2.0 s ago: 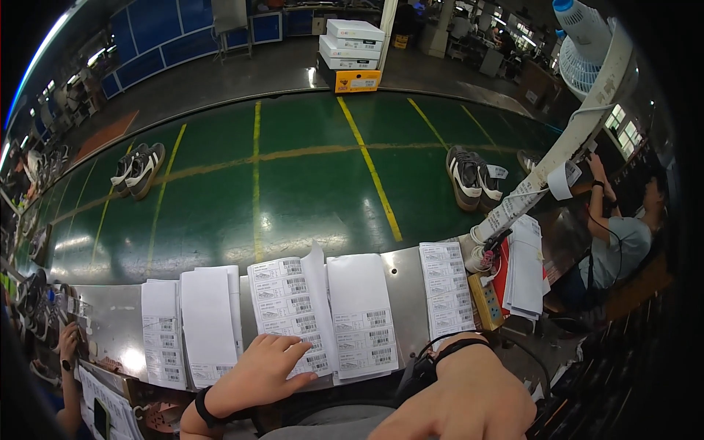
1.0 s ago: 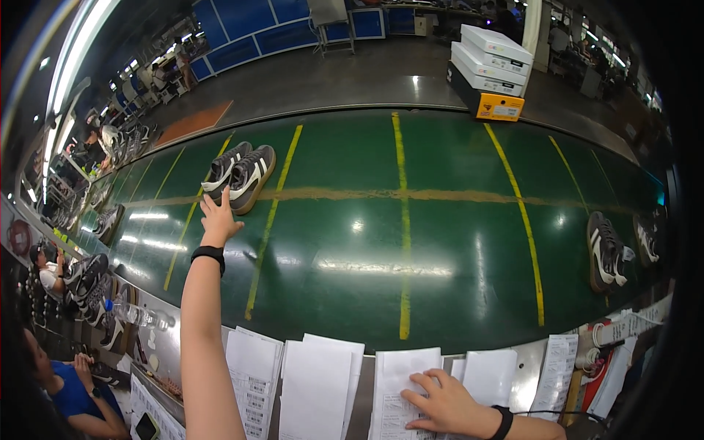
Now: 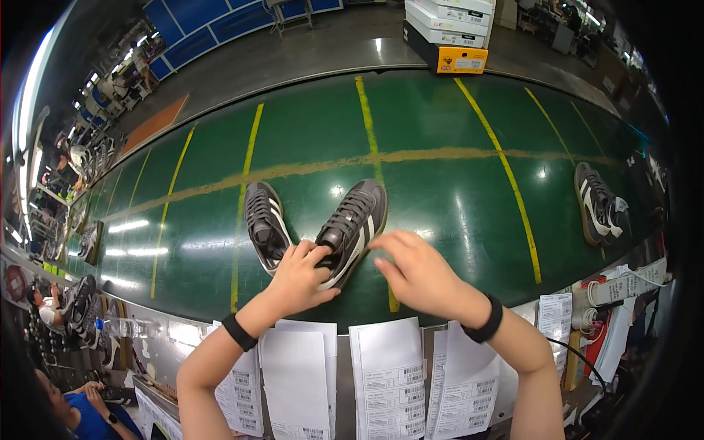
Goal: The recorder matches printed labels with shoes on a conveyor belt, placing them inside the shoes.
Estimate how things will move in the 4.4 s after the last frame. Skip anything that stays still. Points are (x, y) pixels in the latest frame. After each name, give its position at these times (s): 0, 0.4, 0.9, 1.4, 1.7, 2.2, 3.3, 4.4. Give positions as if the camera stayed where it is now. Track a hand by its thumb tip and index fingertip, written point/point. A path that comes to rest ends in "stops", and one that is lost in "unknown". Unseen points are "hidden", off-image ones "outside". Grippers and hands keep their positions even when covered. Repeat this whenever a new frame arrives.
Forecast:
dark grey sneaker with white stripes: (352, 229) (357, 289) (377, 307) (345, 201) (440, 343) stops
dark grey sneaker with white stripes: (267, 225) (267, 225) (267, 225) (284, 224) (312, 291) (311, 320) (356, 351) (356, 351)
stack of white label sheets: (299, 382) (299, 382) (299, 382) (299, 382) (299, 382) (299, 382) (313, 377) (319, 387)
left hand: (334, 293)/(320, 280) (396, 377)/(371, 366) (396, 374)/(385, 372) (307, 272)/(287, 261) (338, 357)/(310, 338) (337, 414)/(342, 384) (294, 409)/(278, 405) outside/(330, 415)
right hand: (379, 269)/(375, 249) (369, 298)/(368, 281) (379, 268)/(375, 268) (363, 197)/(361, 194) (319, 286)/(316, 267) (328, 280)/(329, 283) (369, 431)/(383, 419) (419, 422)/(426, 409)

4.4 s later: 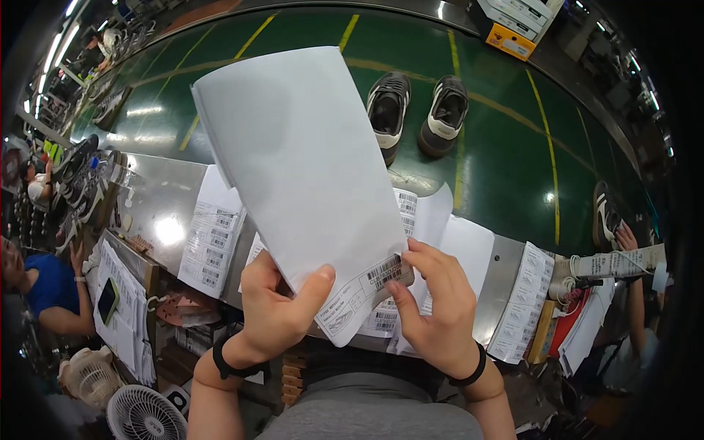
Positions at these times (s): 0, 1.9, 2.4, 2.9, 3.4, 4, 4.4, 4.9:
stack of white label sheets: (308, 189) (271, 226) (221, 223) (229, 225) (252, 220) (289, 223) (283, 231) (292, 209)
small white barcode label: (376, 278) (500, 109) stops
left hand: (314, 267)/(305, 234) (240, 274)/(242, 183) (227, 234)/(164, 181) (233, 239)/(198, 207) (253, 243)/(239, 213) (275, 279)/(264, 232) (283, 250)/(247, 185) (294, 236)/(288, 209)
right hand: (394, 283)/(407, 257) (324, 243)/(338, 202) (277, 237)/(270, 188) (273, 238)/(274, 213) (289, 222)/(283, 197) (362, 244)/(363, 141) (333, 245)/(326, 210) (338, 226)/(335, 192)

